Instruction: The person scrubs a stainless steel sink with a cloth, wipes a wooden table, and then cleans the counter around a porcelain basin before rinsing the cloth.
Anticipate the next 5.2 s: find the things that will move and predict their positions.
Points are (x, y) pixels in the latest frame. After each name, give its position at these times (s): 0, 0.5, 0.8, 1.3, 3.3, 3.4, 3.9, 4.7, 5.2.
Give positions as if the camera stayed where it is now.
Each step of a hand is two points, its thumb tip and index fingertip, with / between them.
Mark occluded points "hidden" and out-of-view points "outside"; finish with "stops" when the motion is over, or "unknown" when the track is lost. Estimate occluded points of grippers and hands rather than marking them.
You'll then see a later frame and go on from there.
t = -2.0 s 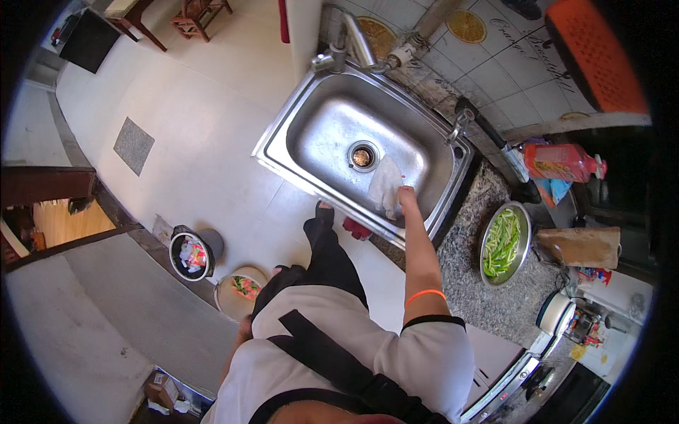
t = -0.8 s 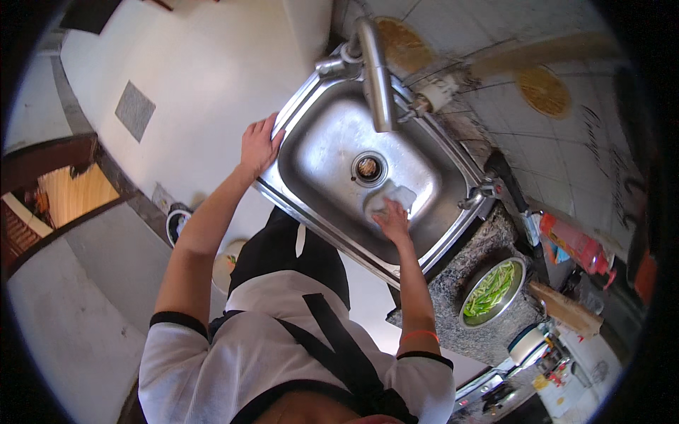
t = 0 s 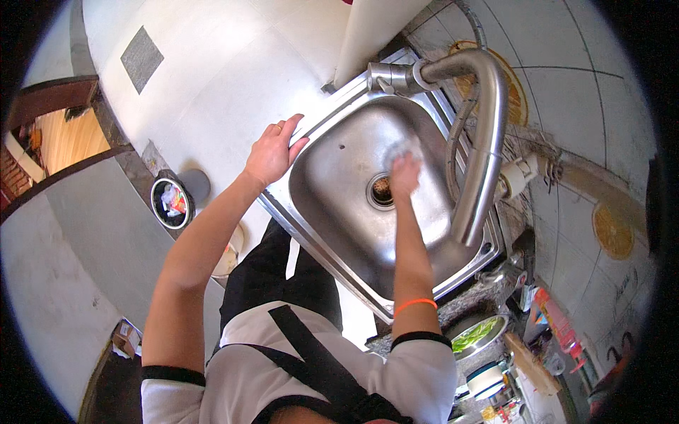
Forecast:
white cleaning cloth: (403, 155) (440, 277) (465, 327) (548, 356) (349, 186) (369, 148) (349, 188) (417, 148) (399, 145)
left hand: (306, 140)/(300, 117) (301, 128)/(298, 106) (393, 232)/(392, 227) (569, 355)/(578, 362) (324, 134)/(305, 118) (326, 134)/(309, 116) (326, 135)/(306, 115) (327, 133)/(307, 116) (331, 133)/(312, 114)
right hand: (399, 157)/(406, 153) (466, 286)/(453, 258) (472, 355)/(482, 319) (544, 373)/(559, 358) (344, 199)/(345, 192) (362, 158)/(369, 155) (351, 200)/(357, 193) (408, 163)/(413, 161) (395, 164)/(403, 159)

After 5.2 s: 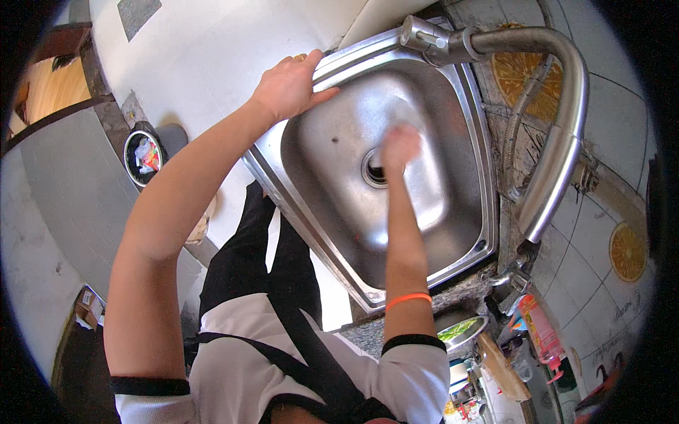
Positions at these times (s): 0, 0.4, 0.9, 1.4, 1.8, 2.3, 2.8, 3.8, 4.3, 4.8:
white cleaning cloth: (401, 122) (336, 140) (376, 215) (306, 173) (344, 224) (347, 232) (300, 188) (398, 78) (341, 102) (292, 130)
left hand: (338, 90)/(319, 66) (335, 91)/(315, 66) (331, 86)/(312, 64) (334, 83)/(313, 60) (338, 86)/(315, 51) (340, 85)/(318, 58) (341, 69)/(329, 53) (308, 41)/(316, 61) (316, 43)/(319, 57) (305, 34)/(312, 48)
right hand: (394, 140)/(404, 137) (333, 150)/(339, 138) (386, 206)/(397, 210) (315, 193)/(316, 179) (345, 228)/(342, 224) (337, 244)/(346, 232) (288, 198)/(298, 190) (418, 74)/(426, 74) (344, 102)/(349, 87) (271, 141)/(272, 122)

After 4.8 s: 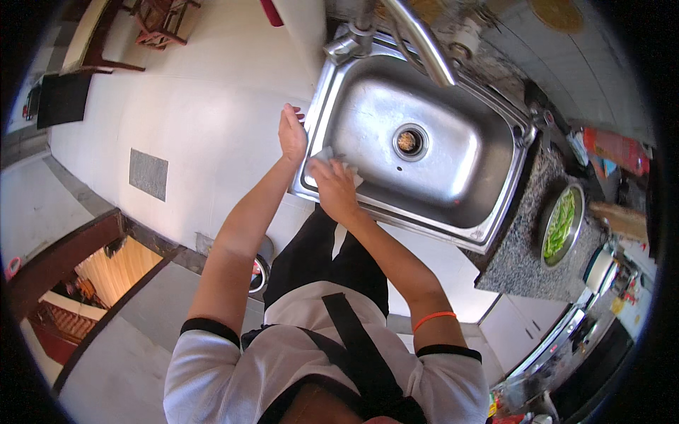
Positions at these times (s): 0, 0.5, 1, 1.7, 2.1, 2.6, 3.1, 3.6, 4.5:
white cleaning cloth: (329, 165) (406, 209) (490, 224) (479, 93) (495, 123) (511, 156) (436, 216) (368, 187) (423, 176)
left hand: (286, 108)/(297, 111) (326, 120)/(305, 104) (322, 120)/(302, 106) (320, 125)/(299, 111) (324, 124)/(302, 109) (326, 121)/(306, 107) (330, 118)/(310, 105) (320, 114)/(309, 108) (324, 116)/(310, 109)
right hand: (322, 182)/(313, 170) (386, 224)/(380, 214) (474, 240)/(472, 230) (462, 80)/(474, 80) (403, 70)/(397, 58) (500, 169)/(507, 153) (436, 220)/(442, 212) (377, 192)/(376, 185) (426, 170)/(436, 169)

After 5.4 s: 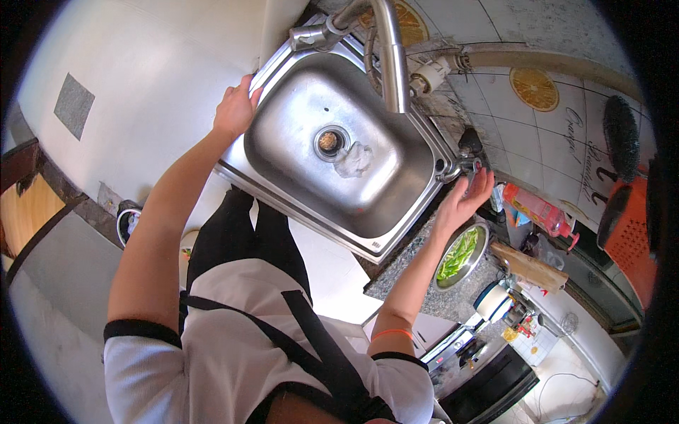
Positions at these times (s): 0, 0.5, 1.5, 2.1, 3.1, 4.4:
white cleaning cloth: (353, 160) (353, 160) (388, 155) (307, 96) (299, 139) (384, 163)
right hand: (476, 187)/(488, 178) (481, 181)/(487, 167) (391, 165)/(401, 161) (304, 108)/(299, 95) (298, 163)/(293, 159) (383, 179)/(385, 170)

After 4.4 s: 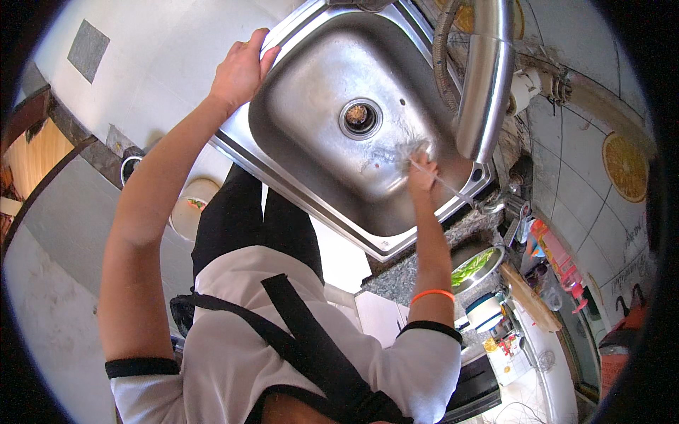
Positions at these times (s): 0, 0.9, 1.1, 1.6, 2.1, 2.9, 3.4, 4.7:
white cleaning cloth: (416, 155) (305, 98) (361, 102) (342, 65) (412, 153) (399, 104) (320, 138) (322, 71)
right hand: (410, 166)/(415, 157) (306, 121)/(301, 106) (353, 114)/(357, 100) (324, 74)/(338, 60) (413, 154)/(428, 149) (387, 99)/(405, 94) (334, 155)/(316, 147) (323, 84)/(310, 80)

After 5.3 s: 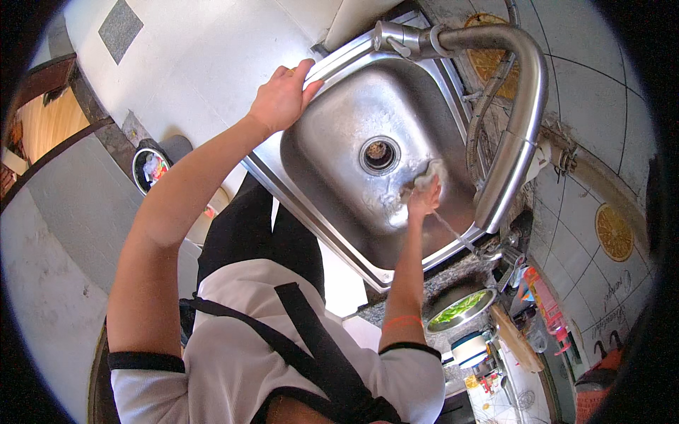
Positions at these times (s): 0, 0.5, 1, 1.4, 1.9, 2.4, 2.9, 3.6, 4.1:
white cleaning cloth: (426, 178) (417, 203) (347, 106) (417, 180) (420, 145) (334, 169) (417, 179) (414, 178) (435, 194)
left hand: (319, 85)/(310, 66) (315, 82)/(307, 64) (316, 82)/(308, 62) (319, 83)/(310, 64) (316, 83)/(307, 63) (315, 81)/(306, 63) (358, 150)/(358, 124) (427, 171)/(428, 182) (427, 183)/(431, 192)
right hand: (410, 184)/(421, 169) (416, 201)/(425, 197) (333, 106)/(347, 96) (423, 179)/(434, 177) (398, 141)/(427, 142) (353, 191)/(343, 173) (429, 184)/(430, 186) (422, 190)/(424, 183) (427, 190)/(422, 193)

